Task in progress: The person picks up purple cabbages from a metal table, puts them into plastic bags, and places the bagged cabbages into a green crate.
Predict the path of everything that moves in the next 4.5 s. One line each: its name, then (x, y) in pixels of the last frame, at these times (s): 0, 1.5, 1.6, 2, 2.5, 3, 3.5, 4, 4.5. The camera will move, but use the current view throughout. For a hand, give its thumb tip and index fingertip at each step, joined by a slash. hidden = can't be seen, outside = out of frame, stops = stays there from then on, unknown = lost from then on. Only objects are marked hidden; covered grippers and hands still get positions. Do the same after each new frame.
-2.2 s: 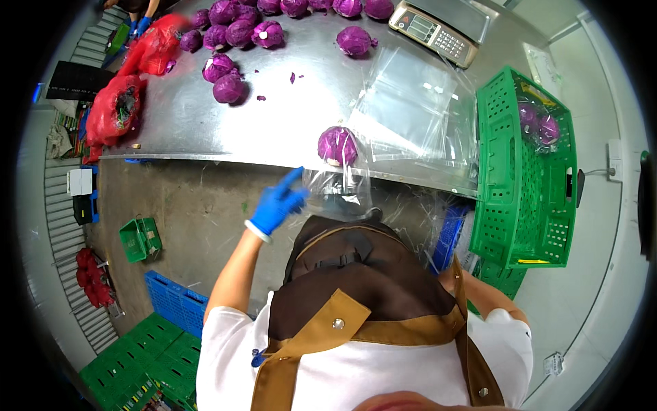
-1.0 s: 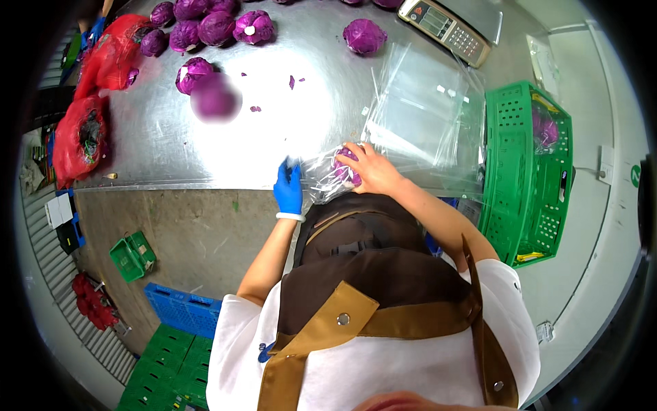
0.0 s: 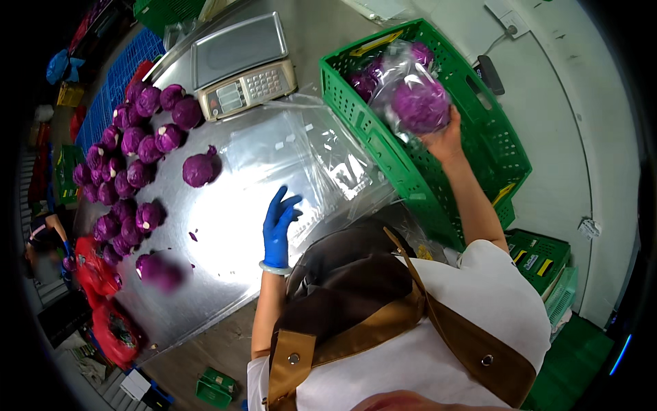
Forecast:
purple cabbage in clear bag: (420, 105) (437, 97) stops
purple cabbage: (131, 230) (131, 230) (131, 230) (131, 230) (131, 230) (133, 227) (167, 244) (268, 245) (246, 249)
clear plastic bag: hidden hidden (291, 200) (272, 206) (263, 218) (265, 225) (247, 228) (239, 222) (240, 237)
left hand: (288, 211)/(285, 190) (285, 217)/(281, 210) (283, 213)/(281, 208) (261, 214)/(261, 205) (259, 231)/(254, 218) (256, 228)/(258, 220) (257, 232)/(253, 218) (260, 260)/(244, 235) (247, 264)/(241, 248)
right hand: (448, 104)/(421, 96) (396, 74)/(393, 59) (367, 117)/(354, 107) (303, 221)/(297, 217) (174, 234)/(156, 225) (143, 236)/(133, 239) (160, 230)/(163, 228) (260, 246)/(271, 223) (262, 232)/(263, 224)

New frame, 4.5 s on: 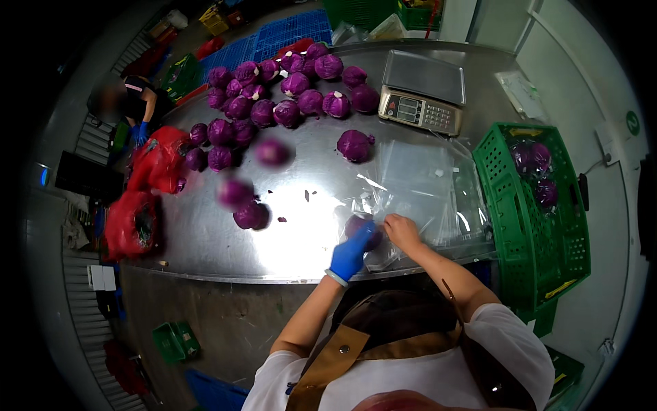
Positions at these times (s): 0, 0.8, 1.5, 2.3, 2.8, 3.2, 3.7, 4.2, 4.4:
purple cabbage: (362, 232) (353, 260) (348, 260) (348, 260) (348, 260) (348, 260) (335, 261) (351, 258) (348, 264)
clear plastic bag: (368, 218) (364, 282) (364, 282) (354, 280) (352, 278) (346, 284) (341, 278) (348, 259) (341, 266)
left hand: (359, 244)/(370, 226) (353, 311)/(343, 297) (346, 307)/(343, 290) (339, 303)/(333, 287) (339, 304)/(332, 287) (330, 310)/(318, 288) (340, 299)/(332, 285) (325, 280)/(332, 279) (330, 284)/(334, 283)
right hand: (384, 227)/(390, 220) (402, 302)/(404, 290) (358, 323)/(358, 315) (352, 324)/(353, 319) (347, 325)/(345, 316) (495, 271)/(494, 267) (346, 270)/(335, 262) (348, 233)/(340, 221) (348, 272)/(318, 260)

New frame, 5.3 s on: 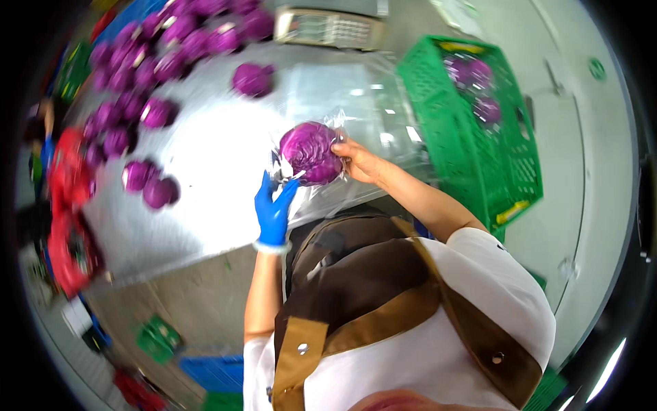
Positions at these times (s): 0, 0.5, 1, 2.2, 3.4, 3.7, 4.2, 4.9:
purple cabbage: (311, 153) (484, 122) (490, 108) hidden hidden (492, 115) stops
purple cabbage: (139, 176) (139, 176) (139, 176) (141, 166) (293, 195) (279, 193) (278, 196) (247, 198)
clear plastic bag: (309, 155) (485, 116) (489, 107) hidden hidden (492, 118) stops
clear plastic bag: hidden hidden (334, 162) (238, 199) (254, 196) (269, 186) (283, 189) (261, 199)
left hand: (286, 179)/(275, 161) (322, 190)/(310, 173) (312, 183)/(305, 176) (240, 205)/(233, 201) (280, 212)/(272, 182) (274, 210)/(264, 180) (291, 209)/(267, 179) (250, 216)/(257, 193)
right hand: (337, 142)/(323, 134) (501, 126)/(488, 116) (485, 108)/(496, 105) (145, 173)/(138, 146) (283, 192)/(292, 173) (286, 203)/(287, 174) (288, 190)/(284, 185) (272, 174)/(281, 171)

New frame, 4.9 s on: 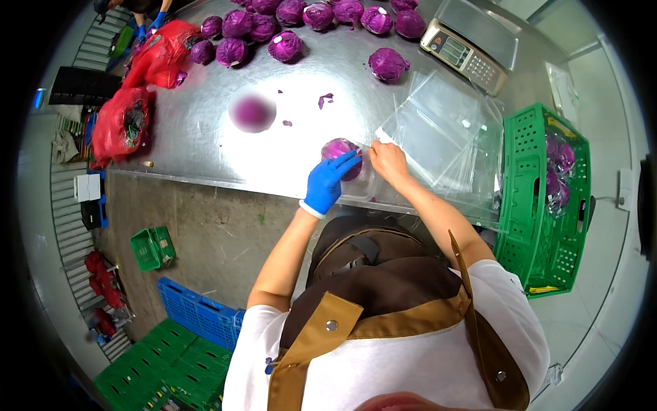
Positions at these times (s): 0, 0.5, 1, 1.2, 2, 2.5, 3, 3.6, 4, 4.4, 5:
purple cabbage: (341, 158) (348, 184) (358, 188) (358, 188) (355, 187) (360, 181) (353, 176) (465, 149) (559, 200) (525, 178) hidden
clear plastic bag: (351, 166) (356, 210) (362, 214) (362, 214) (359, 206) (353, 186) (348, 181) (456, 151) (556, 193) (522, 178) hidden
left hand: (336, 174)/(355, 157) (329, 237)/(315, 213) (333, 241)/(322, 223) (325, 242)/(313, 222) (331, 234)/(338, 221) (317, 181)/(333, 189) (334, 177)/(332, 159) (423, 146)/(428, 138) (437, 163)/(438, 161) (408, 151)/(407, 145) (408, 153)/(411, 150)
right hand: (370, 151)/(377, 153) (395, 221)/(403, 224) (362, 262)/(362, 250) (346, 274)/(348, 265) (390, 216)/(380, 210) (392, 178)/(391, 179) (358, 196)/(354, 163) (476, 150)/(462, 139) (565, 208)/(555, 191) (528, 186)/(517, 187) (417, 185)/(412, 176)

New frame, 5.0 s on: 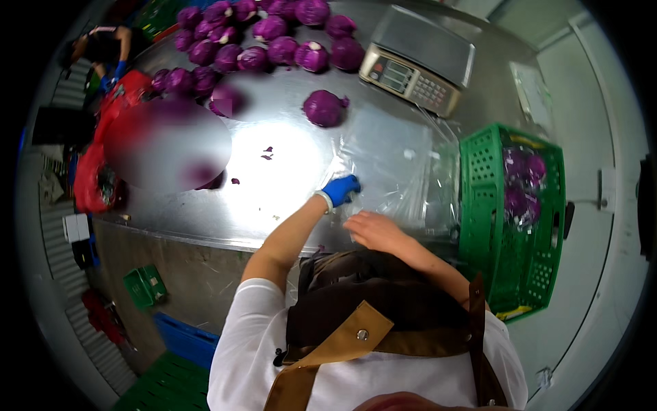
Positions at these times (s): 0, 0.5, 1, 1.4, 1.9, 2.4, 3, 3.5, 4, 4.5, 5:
purple cabbage: (254, 60) (254, 60) (258, 62) (263, 116) (337, 216) (304, 206) (318, 231) stops
clear plastic bag: (372, 185) (362, 195) (342, 184) (361, 181) (317, 187) (312, 205) (320, 260) (319, 262) (315, 268) (318, 243) (311, 237)
left hand: (357, 194)/(360, 190) (343, 187)/(345, 180) (336, 211)/(339, 200) (340, 206)/(347, 192) (320, 220)/(325, 191) (314, 233)/(321, 210) (297, 289)/(281, 270) (300, 292)/(287, 271) (281, 297)/(268, 280) (282, 263)/(286, 262) (281, 236)/(289, 245)
right hand: (359, 235)/(353, 226) (338, 200)/(330, 183) (255, 78)/(249, 52) (264, 105)/(267, 97) (337, 213)/(350, 194) (335, 215)/(343, 194) (351, 280)/(361, 283) (309, 313)/(310, 307) (420, 308)/(413, 301) (355, 249)/(351, 251) (319, 255)/(301, 235)

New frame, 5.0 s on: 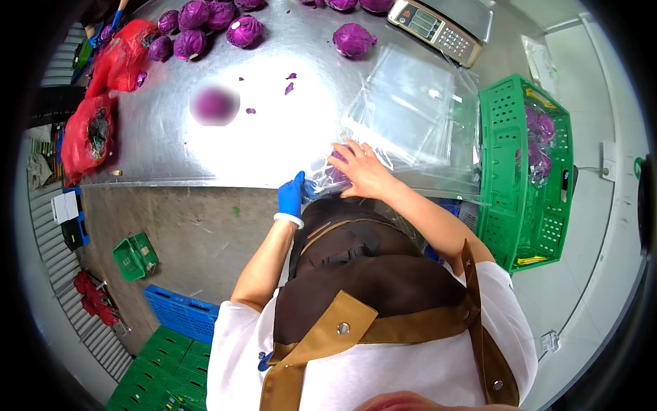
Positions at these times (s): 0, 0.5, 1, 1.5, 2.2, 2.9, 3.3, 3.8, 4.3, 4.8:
purple cabbage: (342, 166) (346, 164) (487, 174) (502, 186) hidden hidden hidden hidden hidden hidden
purple cabbage: outside outside outside outside outside outside outside (343, 121) (331, 137) (312, 151)
clear plastic bag: (336, 171) (343, 161) (495, 164) (504, 184) hidden hidden hidden hidden hidden hidden
clear plastic bag: hidden hidden hidden hidden (388, 114) (380, 110) (374, 113) (340, 113) (321, 124) (334, 168)
left hand: (299, 172)/(307, 183) (324, 140)/(337, 145) (457, 150)/(460, 131) (364, 130)/(368, 124) (382, 129)/(387, 124) (348, 137)/(352, 128) (343, 138)/(350, 129) (344, 143)/(341, 118) (340, 166)/(351, 132) (302, 185)/(297, 167)
right hand: (348, 186)/(331, 161) (355, 163)/(356, 140) (514, 183)/(498, 165) (512, 187)/(496, 183) (396, 154)/(391, 142) (258, 9)/outside (264, 2)/outside (359, 113)/(352, 105) (362, 149)/(373, 123) (373, 177)/(382, 177)

